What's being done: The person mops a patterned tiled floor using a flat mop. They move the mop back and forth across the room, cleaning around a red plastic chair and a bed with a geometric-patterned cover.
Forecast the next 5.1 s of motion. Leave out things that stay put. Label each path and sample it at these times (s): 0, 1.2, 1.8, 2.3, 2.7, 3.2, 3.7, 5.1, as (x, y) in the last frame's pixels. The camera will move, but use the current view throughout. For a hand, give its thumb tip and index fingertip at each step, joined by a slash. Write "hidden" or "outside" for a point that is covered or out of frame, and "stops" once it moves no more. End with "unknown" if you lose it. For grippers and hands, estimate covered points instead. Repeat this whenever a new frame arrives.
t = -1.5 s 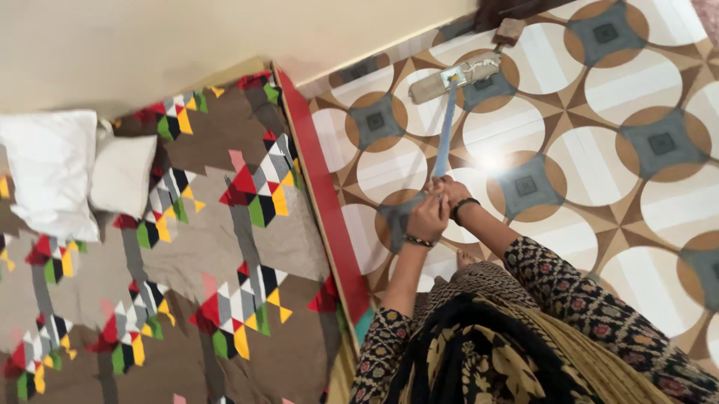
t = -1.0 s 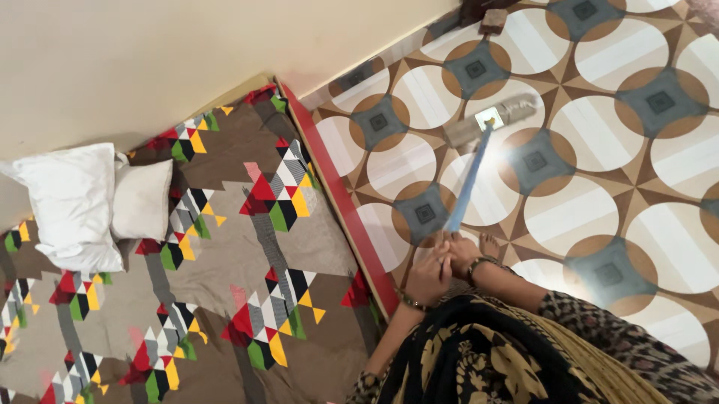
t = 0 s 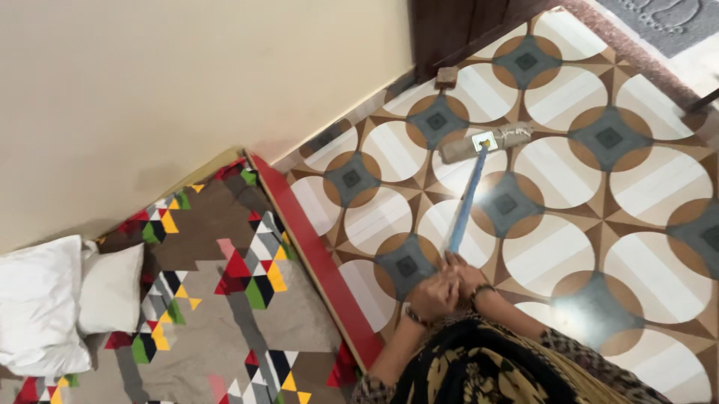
flat mop with blue handle: (472, 189) (444, 189) (455, 182) (517, 88) (549, 75) (529, 96) (516, 78) (579, 38)
left hand: (455, 279)/(453, 273) (407, 262)/(411, 256) (420, 258)/(420, 259) (481, 145)/(478, 148) (514, 128)/(516, 125) (492, 149)/(496, 147) (482, 126)/(496, 128) (539, 98)/(544, 99)
right hand: (443, 277)/(439, 257) (405, 265)/(410, 250) (411, 253)/(418, 247) (461, 163)/(465, 153) (492, 136)/(496, 131) (474, 153)/(484, 142) (481, 154)/(482, 146) (516, 94)/(526, 89)

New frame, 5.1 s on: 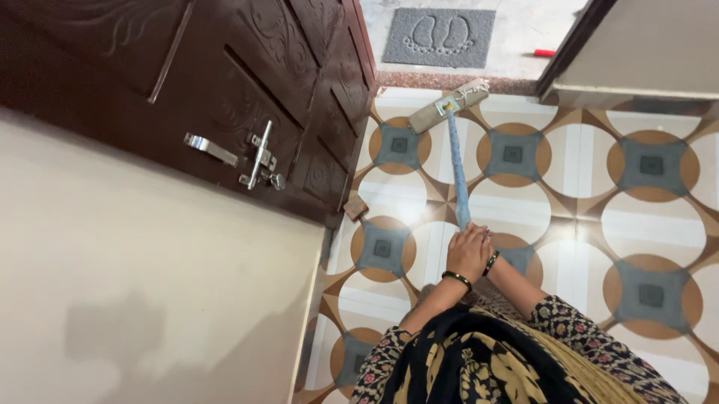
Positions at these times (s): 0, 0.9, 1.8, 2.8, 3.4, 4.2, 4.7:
flat mop with blue handle: (457, 159) (443, 253) (467, 165) outside (542, 399) outside outside
left hand: (487, 240)/(487, 231) (469, 348)/(474, 339) (477, 253)/(479, 243) outside outside outside outside
right hand: (453, 235)/(453, 219) (455, 313)/(441, 302) (457, 218)/(454, 214) outside outside outside outside

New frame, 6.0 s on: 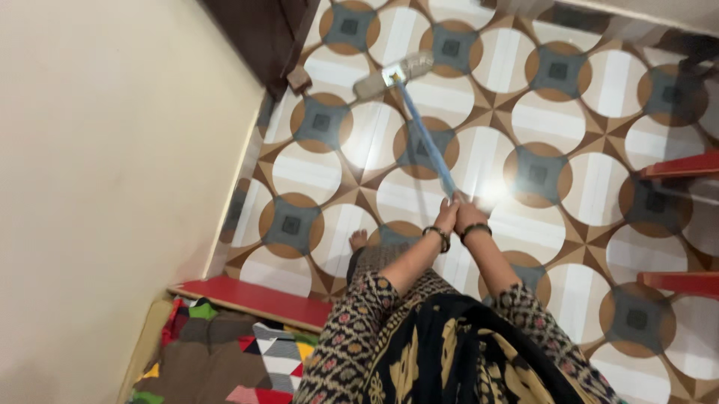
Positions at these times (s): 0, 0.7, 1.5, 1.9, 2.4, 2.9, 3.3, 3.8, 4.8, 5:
flat mop with blue handle: (420, 127) (430, 180) (422, 139) (406, 83) (406, 80) (417, 150) (435, 188) (423, 166) (416, 71) (421, 96)
left hand: (460, 191)/(451, 190) (472, 248)/(480, 254) (448, 212)/(450, 206) (417, 173)/(420, 165) (421, 176)/(421, 171) (433, 222)/(450, 222) (463, 250)/(475, 253) (446, 237)/(452, 241) (423, 179)/(423, 171) (433, 194)/(430, 186)
right hand: (452, 206)/(453, 193) (474, 280)/(474, 260) (456, 218)/(458, 206) (430, 156)/(429, 145) (434, 163)/(435, 144) (444, 239)/(446, 219) (468, 278)/(471, 260) (454, 257)/(456, 242) (443, 155)/(441, 140) (447, 181)/(446, 165)

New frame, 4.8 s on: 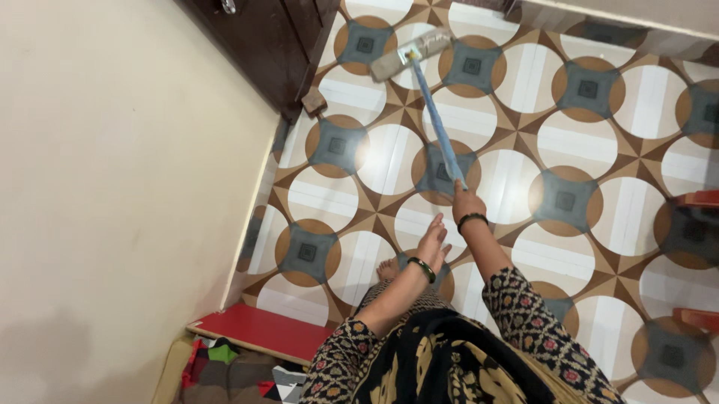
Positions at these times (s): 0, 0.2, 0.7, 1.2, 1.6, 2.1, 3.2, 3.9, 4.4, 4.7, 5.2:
flat mop with blue handle: (433, 111) (438, 138) (449, 218) (461, 251) (445, 225) (427, 168) (454, 222) (457, 224) (446, 117) (447, 103) (501, 169)
left hand: (441, 225)/(440, 214) (451, 241)/(449, 230) (471, 292)/(491, 295) (496, 319)/(512, 330) (476, 302)/(490, 303) (441, 252)/(458, 247) (484, 296)/(500, 298) (487, 279)/(495, 289) (468, 166)/(478, 177) (481, 154)/(486, 159) (531, 238)/(533, 244)
right hand: (462, 197)/(459, 181) (467, 226)/(466, 208) (483, 307)/(484, 289) (508, 353)/(508, 339) (485, 321)/(484, 305) (451, 245)/(454, 235) (495, 329)/(494, 300) (493, 326)/(493, 303) (471, 195)/(472, 183) (489, 182)/(488, 169) (531, 275)/(535, 256)

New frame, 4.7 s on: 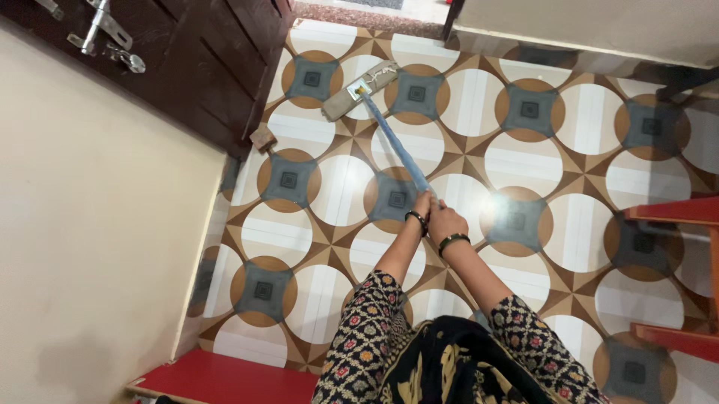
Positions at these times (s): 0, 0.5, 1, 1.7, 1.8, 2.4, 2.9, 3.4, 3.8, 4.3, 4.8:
flat mop with blue handle: (390, 135) (446, 202) (489, 282) (483, 162) (486, 144) (490, 161) (497, 255) (496, 281) (487, 227) (495, 166) (498, 218)
left hand: (429, 183)/(434, 188) (482, 269)/(485, 275) (506, 348)/(510, 355) (484, 249)/(494, 250) (483, 228)/(486, 225) (484, 237)/(492, 244) (499, 317)/(518, 330) (501, 340)/(512, 353) (473, 297)/(491, 300) (482, 253)/(493, 254) (485, 293)/(510, 306)
right hand: (435, 215)/(435, 201) (482, 311)/(486, 290) outside/(511, 380) (493, 252)/(495, 243) (493, 226)/(496, 217) (490, 247)/(497, 232) (497, 345)/(506, 324) (492, 368)/(500, 354) (479, 310)/(485, 301) (487, 242)/(494, 226) (493, 309)/(505, 286)

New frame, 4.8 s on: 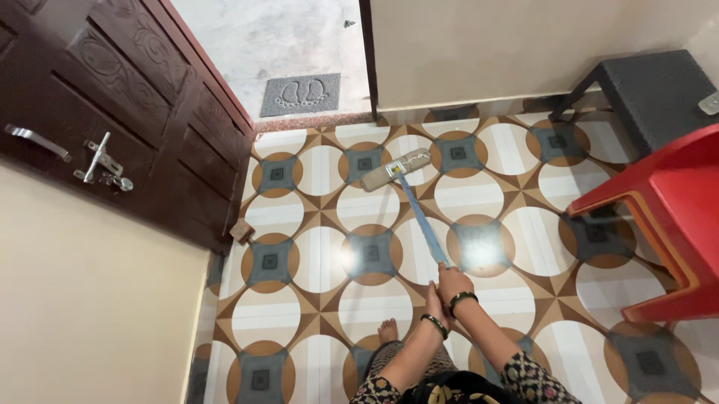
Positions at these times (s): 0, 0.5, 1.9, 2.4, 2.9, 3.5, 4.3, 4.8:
flat mop with blue handle: (418, 210) (427, 267) (408, 185) (421, 233) (431, 272) (418, 236) (412, 216) (415, 283)
left hand: (430, 275)/(454, 280) (447, 315)/(466, 318) (427, 257)/(432, 251) (442, 299)/(431, 277) (463, 341)/(463, 317) (446, 287)/(443, 283) (435, 275)/(437, 267) (435, 346)/(430, 328)
right hand: (441, 286)/(444, 264) (456, 334)/(460, 325) (429, 241)/(425, 237) (441, 301)/(442, 289) (457, 337)/(461, 327) (434, 294)/(437, 291) (431, 285)/(434, 275) (440, 326)/(437, 323)

